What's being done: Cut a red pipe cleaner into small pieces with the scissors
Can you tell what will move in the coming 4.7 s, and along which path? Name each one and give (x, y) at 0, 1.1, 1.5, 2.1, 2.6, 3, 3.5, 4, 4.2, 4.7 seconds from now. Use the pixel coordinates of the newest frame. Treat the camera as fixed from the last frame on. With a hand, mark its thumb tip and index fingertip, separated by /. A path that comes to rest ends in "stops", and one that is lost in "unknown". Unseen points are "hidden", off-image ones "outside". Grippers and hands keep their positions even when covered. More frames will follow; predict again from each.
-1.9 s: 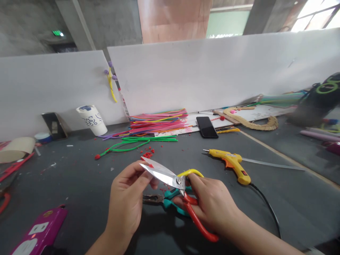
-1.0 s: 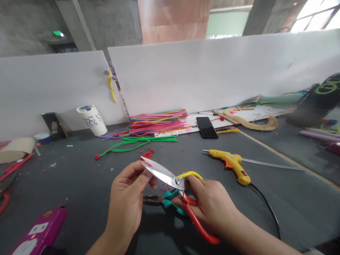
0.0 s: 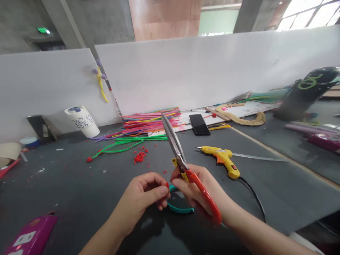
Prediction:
scissors with red and yellow handles: (183, 166) (174, 176) (173, 174) (173, 180) (172, 180) (172, 180) (174, 174) (163, 166) (168, 168) (168, 171)
short red pipe cleaner piece: (167, 186) (169, 192) (149, 169) (141, 164) (140, 163) (140, 162) (152, 170) (160, 181) (164, 185) hidden
left hand: (169, 187)/(167, 191) (166, 197)/(172, 197) (151, 172)/(150, 173) (145, 169)/(145, 170) (145, 169)/(144, 171) (145, 169)/(144, 170) (154, 173)/(153, 174) (160, 187)/(162, 185) (162, 189)/(165, 189) (164, 190)/(170, 193)
right hand: (173, 181)/(174, 186) (175, 193)/(178, 192) (170, 193)/(181, 188) (171, 193)/(182, 189) (171, 192)/(182, 189) (170, 191)/(183, 191) (171, 186)/(182, 190) (166, 181)/(169, 182) (172, 185)/(172, 184) (174, 188)/(174, 187)

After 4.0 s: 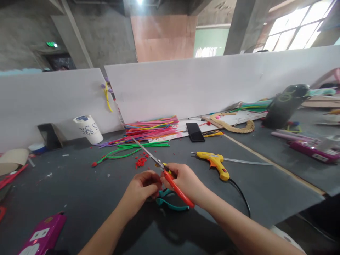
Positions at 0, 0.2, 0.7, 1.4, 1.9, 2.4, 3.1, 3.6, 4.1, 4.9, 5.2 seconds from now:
scissors with red and yellow handles: (163, 169) (167, 171) (167, 173) (167, 175) (172, 178) (173, 182) (173, 182) (173, 183) (179, 172) (171, 176) (169, 176)
short red pipe cleaner piece: (160, 181) (164, 185) hidden hidden (148, 168) (146, 168) (145, 168) (145, 166) (163, 180) hidden hidden
left hand: (161, 187)/(162, 185) (162, 189)/(164, 189) (163, 190)/(169, 192) (162, 192)/(169, 193) (149, 171)/(148, 172) (148, 172)/(147, 171) (148, 171)/(147, 170) (148, 171)/(147, 171) (165, 182)/(164, 185) (164, 192)/(169, 197) (163, 193)/(169, 195)
right hand: (165, 181)/(168, 182) (170, 185)/(171, 185) (172, 188)/(173, 187) (170, 188)/(172, 188) (170, 194)/(180, 188) (171, 193)/(182, 189) (171, 192)/(182, 189) (171, 192)/(181, 191) (173, 184)/(176, 188) (174, 191)/(175, 190) (172, 191)/(176, 191)

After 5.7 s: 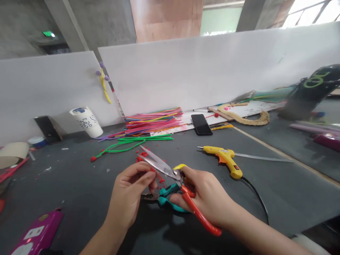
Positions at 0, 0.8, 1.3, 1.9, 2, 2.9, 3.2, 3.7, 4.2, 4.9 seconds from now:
scissors with red and yellow handles: (177, 176) (177, 182) (177, 182) (185, 168) (180, 168) (183, 167) (182, 168) (183, 168) (181, 168) (180, 166)
short red pipe cleaner piece: (153, 170) (147, 171) (145, 169) (165, 180) (168, 184) (172, 188) (170, 187) (164, 180) hidden hidden
left hand: (154, 173)/(153, 173) (151, 175)/(150, 175) (150, 173)/(149, 171) (164, 183)/(164, 189) (165, 187)/(168, 193) (170, 191)/(173, 191) (172, 189)/(171, 191) (165, 183)/(163, 184) (130, 163)/(130, 166) (152, 179)/(156, 181)
right hand: (171, 196)/(182, 187) (176, 195)/(188, 191) (174, 193)/(187, 190) (177, 182)/(178, 185) (175, 185)/(177, 186) (174, 183)/(175, 186) (174, 184)/(173, 185) (181, 186)/(177, 186) (176, 182)/(182, 185) (174, 181)/(179, 183)

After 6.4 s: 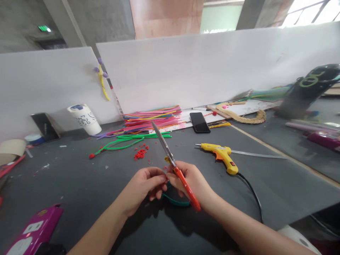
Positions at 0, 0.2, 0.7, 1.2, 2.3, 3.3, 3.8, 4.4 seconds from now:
left hand: (167, 177)/(167, 182) (165, 175)/(163, 182) (163, 182)/(165, 184) (164, 180)/(166, 179) (166, 181)/(166, 187) (164, 179)/(162, 190) (163, 182)/(168, 183) (164, 182)/(168, 181)
right hand: (168, 178)/(168, 178) (169, 176)/(168, 174) (171, 181)/(174, 182) (174, 180)/(172, 179) (173, 179)/(172, 178) (175, 177)/(176, 178) (172, 182)/(173, 183) (172, 182)/(172, 182)

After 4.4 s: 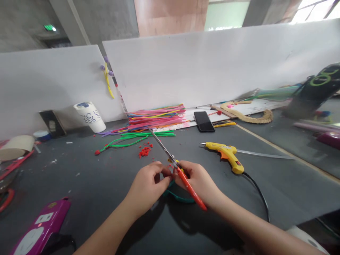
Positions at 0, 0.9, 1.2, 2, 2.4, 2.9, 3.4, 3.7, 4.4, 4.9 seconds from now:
scissors with red and yellow handles: (174, 163) (179, 161) (179, 165) (180, 169) (178, 173) (178, 173) (178, 173) (177, 173) (180, 169) (184, 166)
short red pipe cleaner piece: (172, 176) (172, 175) (173, 175) (152, 158) (150, 158) (148, 156) (147, 155) (147, 155) (150, 156) (175, 177)
left hand: (169, 178)/(173, 178) (170, 178)/(171, 179) (173, 178)/(173, 178) (151, 160)/(152, 159) (147, 159)/(147, 156) (147, 159)/(148, 155) (146, 158)/(148, 157) (147, 158)/(148, 157) (151, 160)/(152, 159) (175, 181)/(178, 182)
right hand: (177, 179)/(177, 179) (177, 178)/(178, 177) (178, 179)/(178, 179) (173, 188)/(185, 177) (172, 191)/(185, 182) (174, 186)/(187, 183) (174, 187)/(188, 185) (173, 187)/(187, 185) (177, 182)/(192, 186) (182, 181)/(183, 182)

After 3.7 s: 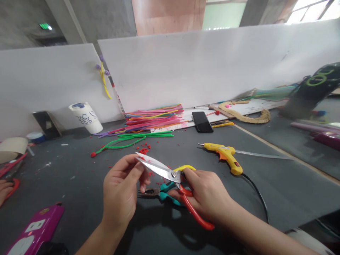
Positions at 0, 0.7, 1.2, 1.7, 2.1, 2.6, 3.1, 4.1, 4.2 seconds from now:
scissors with red and yellow handles: (175, 176) (178, 171) (182, 169) (176, 169) (178, 167) (177, 172) (176, 175) stops
short red pipe cleaner piece: (143, 159) (147, 159) (173, 181) (171, 184) (157, 163) (146, 157) stops
left hand: (143, 162)/(145, 160) (148, 164)/(149, 162) (173, 185)/(175, 186) (167, 184)/(171, 187) (159, 166)/(158, 168) (147, 161)/(147, 162) stops
right hand: (171, 191)/(186, 188) (175, 185)/(190, 189) (180, 185)/(181, 185) (177, 184)/(180, 185) (170, 180)/(181, 182) (173, 186)/(185, 181) (174, 188)/(187, 185) stops

